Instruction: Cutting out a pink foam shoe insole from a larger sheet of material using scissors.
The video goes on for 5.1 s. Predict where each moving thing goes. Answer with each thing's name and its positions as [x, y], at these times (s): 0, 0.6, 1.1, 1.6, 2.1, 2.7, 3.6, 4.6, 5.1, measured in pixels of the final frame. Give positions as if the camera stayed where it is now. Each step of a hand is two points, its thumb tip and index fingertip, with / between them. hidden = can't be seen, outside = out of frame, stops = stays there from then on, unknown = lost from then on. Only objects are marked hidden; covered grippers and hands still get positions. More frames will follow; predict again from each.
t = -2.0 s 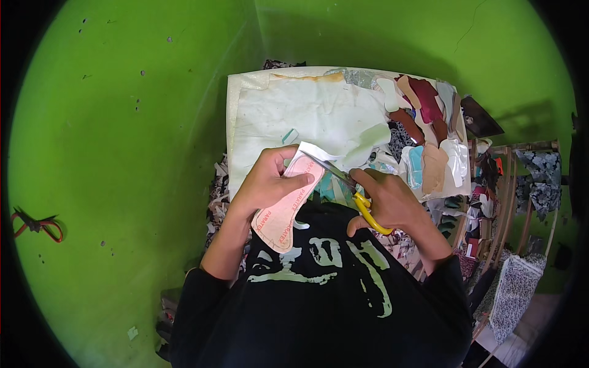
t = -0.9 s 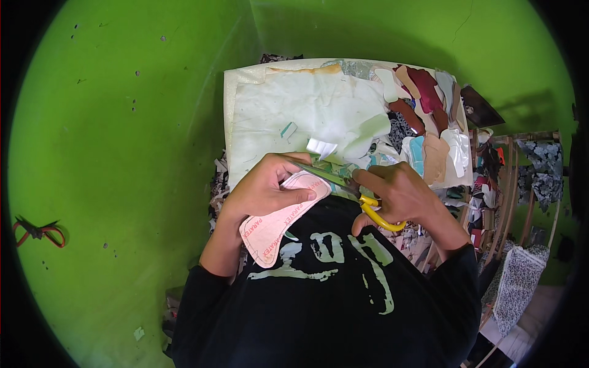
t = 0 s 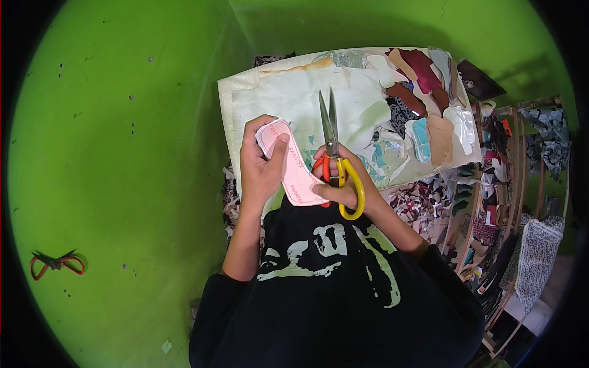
pink insole template: [293, 167] [295, 156] [295, 159] [306, 159] [312, 155] [268, 141] [257, 135] [266, 136] [268, 137]
scissors with yellow and red handles: [334, 156] [355, 142] [358, 143] [369, 133] [359, 113] [332, 172] [344, 173] [338, 186] [338, 185]
left hand: [287, 137]/[275, 122] [274, 141]/[252, 126] [270, 144]/[248, 129] [281, 152]/[254, 130] [318, 183]/[316, 141] [294, 143]/[266, 129] [286, 144]/[260, 125] [295, 155]/[267, 122] [297, 154]/[268, 125]
right hand: [315, 195]/[318, 161] [330, 171]/[339, 141] [332, 165]/[343, 144] [343, 156]/[354, 134] [332, 132]/[347, 102] [327, 186]/[329, 176] [330, 198]/[342, 177] [323, 219]/[343, 183] [327, 219]/[338, 182]

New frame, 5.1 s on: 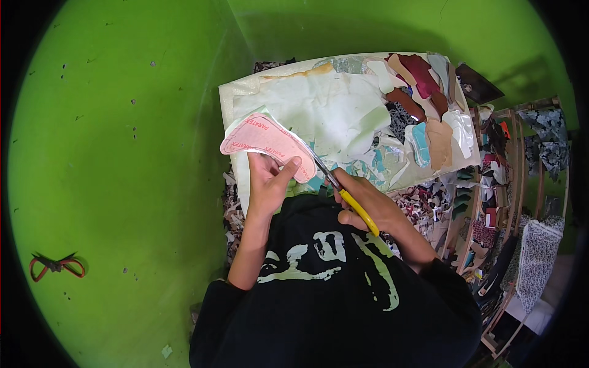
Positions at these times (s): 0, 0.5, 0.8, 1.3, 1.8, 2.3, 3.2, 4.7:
pink insole template: [270, 143] [269, 142] [276, 144] [276, 145] [278, 147] [277, 149] [297, 161] [290, 163]
scissors with yellow and red handles: [340, 190] [339, 187] [339, 189] [337, 186] [338, 187] [338, 189] [334, 184] [334, 171]
left hand: [298, 160]/[269, 130] [298, 163]/[267, 128] [302, 168]/[275, 129] [303, 169]/[275, 130] [304, 170]/[277, 132] [303, 172]/[277, 133] [316, 190]/[299, 144] [288, 151]/[292, 142]
right hand: [329, 223]/[339, 187] [329, 216]/[340, 185] [326, 225]/[343, 185] [333, 220]/[336, 181] [337, 217]/[340, 185] [326, 229]/[344, 185] [319, 224]/[342, 175] [317, 189]/[322, 175]

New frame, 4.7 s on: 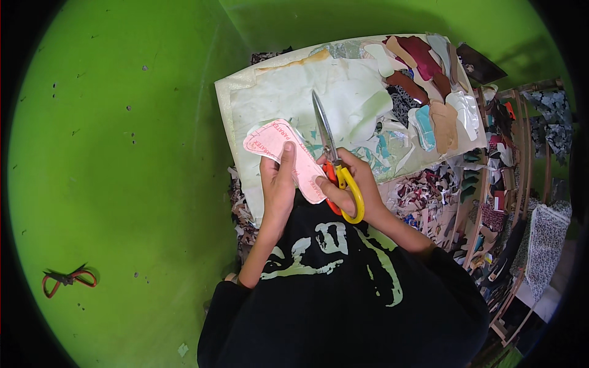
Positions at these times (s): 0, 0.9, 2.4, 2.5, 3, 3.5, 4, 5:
pink insole template: [290, 156] [285, 157] [293, 166] [292, 167] [294, 176] [290, 187] [289, 195] [288, 209]
scissors with yellow and red handles: [335, 162] [327, 186] [325, 172] [326, 173] [347, 169] [362, 173] [362, 173] [360, 178]
white and teal insole piece: hidden [282, 144] [296, 154] [295, 156] [298, 166] [296, 175] [292, 186] hidden
left hand: [286, 145]/[290, 135] [280, 137]/[266, 126] [293, 139]/[294, 136] [292, 140]/[293, 137] [304, 154]/[306, 141] [310, 169]/[314, 157] [313, 176]/[310, 149] [316, 194]/[320, 167]
right hand: [319, 182]/[323, 167] [312, 229]/[327, 182] [309, 222]/[327, 168] [311, 223]/[330, 169] [334, 221]/[354, 162] [358, 231]/[376, 161] [360, 228]/[376, 159] [359, 232]/[370, 163]

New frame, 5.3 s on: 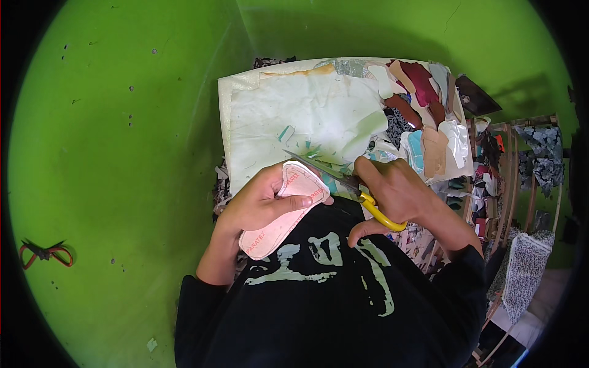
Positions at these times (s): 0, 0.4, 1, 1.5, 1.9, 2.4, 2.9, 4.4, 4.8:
pink insole template: [283, 212] [284, 215] [280, 207] [284, 200] [278, 203] [278, 206] [281, 210] [303, 159] [302, 153]
scissors with yellow and red handles: [356, 189] [354, 190] [350, 191] [348, 191] [346, 197] [350, 192] [344, 198] [321, 172] [321, 168]
white and teal insole piece: hidden hidden hidden hidden hidden hidden hidden [272, 178] [312, 182]
left hand: [313, 203]/[321, 185] [313, 205]/[322, 190] [306, 197]/[308, 173] [306, 189]/[309, 174] [301, 187]/[307, 175] [301, 190]/[305, 171] [306, 197]/[313, 181] [251, 165]/[274, 162] [293, 169]/[305, 171]
right hand: [353, 244]/[368, 178] [348, 248]/[363, 174] [343, 244]/[354, 175] [339, 245]/[353, 174] [340, 253]/[352, 187] [340, 244]/[359, 178] [338, 248]/[358, 185] [313, 178]/[324, 170] [324, 198]/[326, 197]

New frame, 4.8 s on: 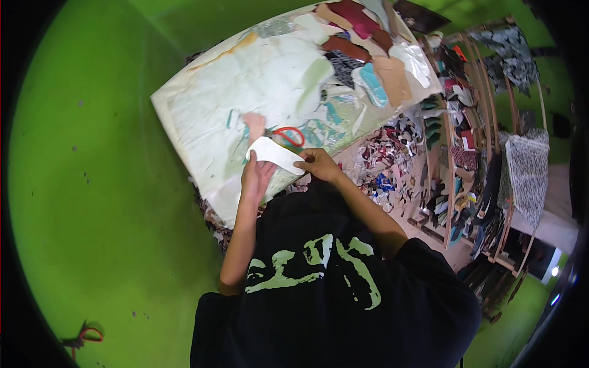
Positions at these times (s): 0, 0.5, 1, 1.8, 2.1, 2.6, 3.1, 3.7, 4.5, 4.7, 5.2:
pink insole template: [255, 127] [255, 127] [255, 127] [255, 127] [255, 127] [256, 134] [233, 197] [235, 198] [236, 191] [237, 191] [240, 203]
scissors with yellow and red handles: [285, 136] [285, 136] [285, 136] [285, 136] [285, 136] [285, 136] [285, 136] [285, 136] [290, 135] [294, 150] [288, 184]
white and teal insole piece: [276, 155] [360, 109] [373, 84] stops
white sheet with teal backing: [230, 201] [230, 201] [230, 201] [230, 201] [230, 201] [243, 195] [243, 197] stops
left hand: [251, 150]/[266, 146] [340, 100]/[337, 99] [351, 78]/[360, 76] [277, 130]/[275, 125] [224, 178]/[226, 178] [220, 201]/[213, 202] [214, 209]/[211, 212] [249, 198]/[251, 204] [252, 188]/[256, 192] [252, 186]/[256, 191] [258, 194]/[255, 194]
right hand: [296, 166]/[297, 164] [372, 124]/[372, 123] [387, 104]/[390, 99] [338, 119]/[336, 115] [275, 162]/[269, 152] [267, 152]/[270, 150] [258, 188]/[254, 184] [257, 181]/[254, 177] [300, 144]/[289, 132] [299, 159]/[292, 150] [284, 185]/[294, 184]

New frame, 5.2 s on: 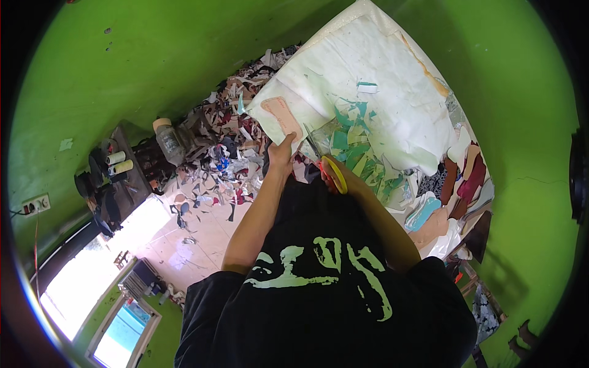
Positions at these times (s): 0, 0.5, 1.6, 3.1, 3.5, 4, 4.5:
pink insole template: [283, 116] [280, 122] [273, 125] [289, 118] [323, 114] [357, 105] [360, 108]
scissors with yellow and red handles: [325, 164] [317, 166] [303, 140] [326, 109] [364, 127] [382, 112] [365, 157]
white sheet with teal backing: [285, 112] [289, 114] [267, 122] [273, 121] [298, 120] [316, 108] [319, 109]
left hand: [294, 132]/[291, 128] [292, 139]/[289, 133] [288, 143]/[286, 137] [304, 138]/[304, 132] [335, 131]/[338, 133] [302, 116]/[310, 121] [322, 134]/[320, 143]
right hand: [322, 161]/[320, 168] [314, 157]/[313, 172] [297, 128]/[303, 147] [319, 110]/[331, 118] [352, 129]/[357, 131] [369, 118]/[377, 109] [358, 151]/[363, 150]

